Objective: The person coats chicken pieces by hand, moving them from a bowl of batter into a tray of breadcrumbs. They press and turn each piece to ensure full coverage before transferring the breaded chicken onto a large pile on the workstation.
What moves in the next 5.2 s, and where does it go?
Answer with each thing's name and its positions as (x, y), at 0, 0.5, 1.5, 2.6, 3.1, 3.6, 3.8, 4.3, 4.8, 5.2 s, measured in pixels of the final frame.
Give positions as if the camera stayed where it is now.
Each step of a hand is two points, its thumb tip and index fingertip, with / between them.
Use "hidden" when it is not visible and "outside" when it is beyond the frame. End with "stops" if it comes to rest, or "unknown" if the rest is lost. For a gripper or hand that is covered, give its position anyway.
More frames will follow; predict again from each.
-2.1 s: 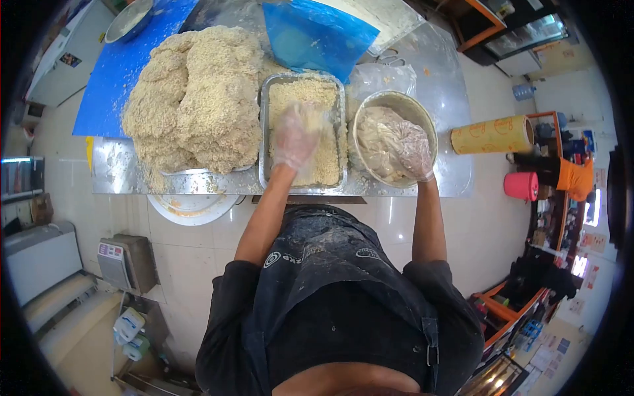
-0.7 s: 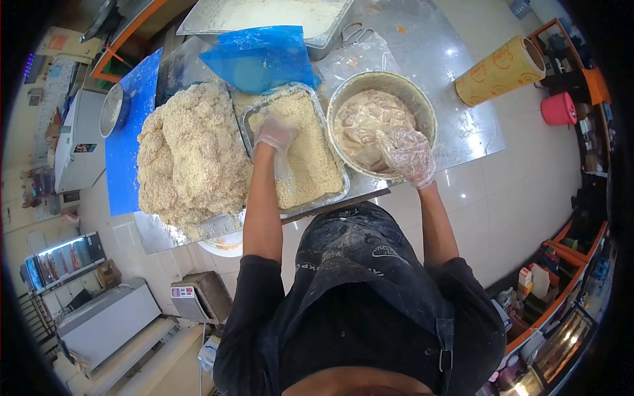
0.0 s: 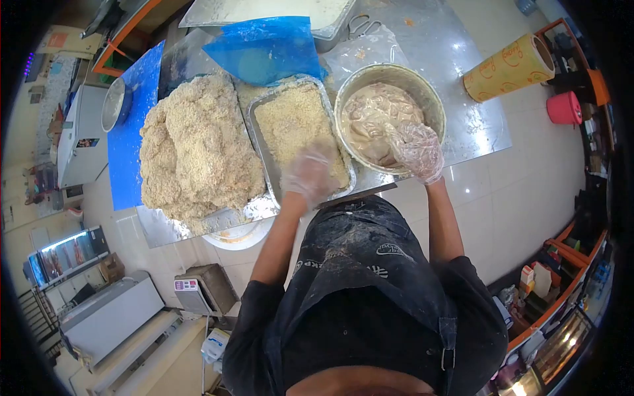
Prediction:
left hand: (331, 175)/(327, 144) (308, 147)/(276, 134) (322, 155)/(297, 124) (272, 118)/(265, 105) (336, 174)/(329, 153) (306, 151)/(284, 128) (340, 171)/(335, 151) (293, 146)/(284, 130) (317, 155)/(294, 135) (276, 121)/(268, 106)

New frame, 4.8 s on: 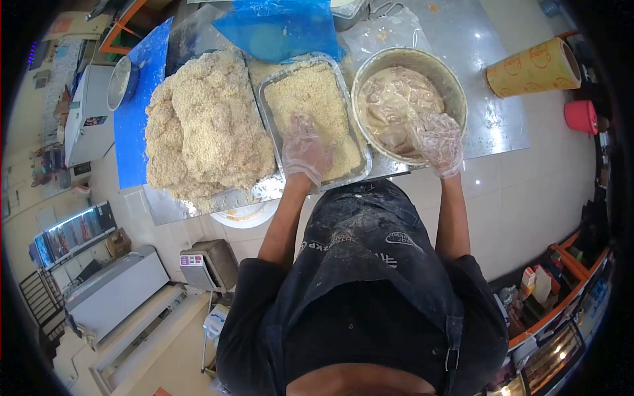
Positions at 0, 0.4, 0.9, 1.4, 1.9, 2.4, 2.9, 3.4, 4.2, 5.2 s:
chicken piece: (299, 118) (299, 117) (303, 116) (178, 130) (169, 165) (164, 170) stops
chicken piece: hidden hidden hidden hidden hidden hidden (419, 80) hidden hidden (403, 76)
left hand: (331, 138)/(307, 116) (289, 100)/(281, 84) (296, 114)/(299, 89) (158, 130)/(149, 110) (145, 139)/(144, 133) (120, 237)/(118, 200) (173, 253)/(175, 213) (190, 236)/(196, 204) (202, 236)/(208, 186) (199, 244)/(204, 195)
right hand: (419, 140)/(414, 127) (420, 138)/(414, 123) (420, 143)/(418, 126) (422, 132)/(421, 119) (409, 103)/(399, 84) (405, 97)/(403, 90) (416, 95)/(414, 85) (387, 116)/(386, 110) (365, 99)/(365, 94) (405, 82)/(400, 68)

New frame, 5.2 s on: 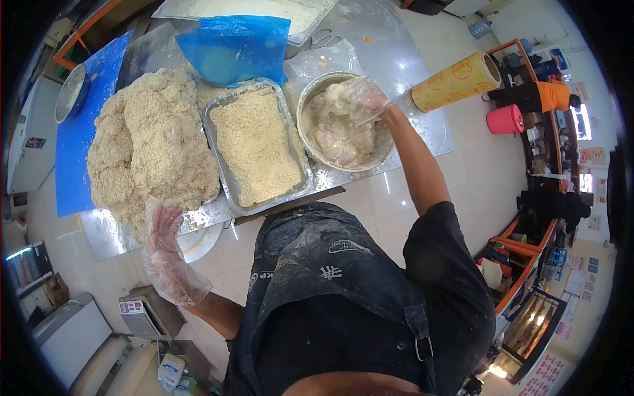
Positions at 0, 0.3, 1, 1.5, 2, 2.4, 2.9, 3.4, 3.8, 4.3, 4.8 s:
chicken piece: (337, 100) (321, 114) (349, 99) (351, 101) (259, 131) (262, 133) hidden hidden hidden (255, 138) (248, 138)
left hand: (157, 256)/(158, 206) (163, 254)/(164, 205) (281, 113)/(270, 102) (282, 190)/(272, 168) (252, 144)/(224, 136) (274, 180)/(245, 160) (359, 169)/(346, 143) (362, 189)/(365, 176) (284, 179)/(242, 156) (277, 140)/(263, 126) (260, 130)/(236, 113)
right hand: (342, 102)/(337, 90) (324, 109)/(318, 105) (352, 106)/(348, 93) (355, 110)/(345, 91) (284, 155)/(279, 149) (358, 141)/(357, 130) (387, 114)/(356, 107) (373, 108)/(351, 107) (354, 122)/(358, 121) (351, 116)/(357, 117) (349, 112)/(351, 111)

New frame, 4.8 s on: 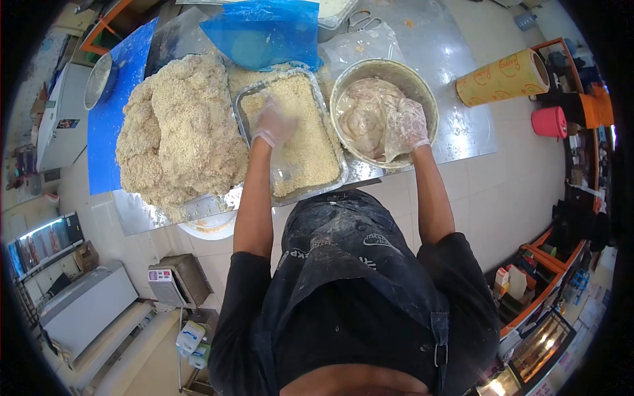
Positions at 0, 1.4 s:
left hand: (294, 116)/(269, 97) (330, 157)/(314, 140)

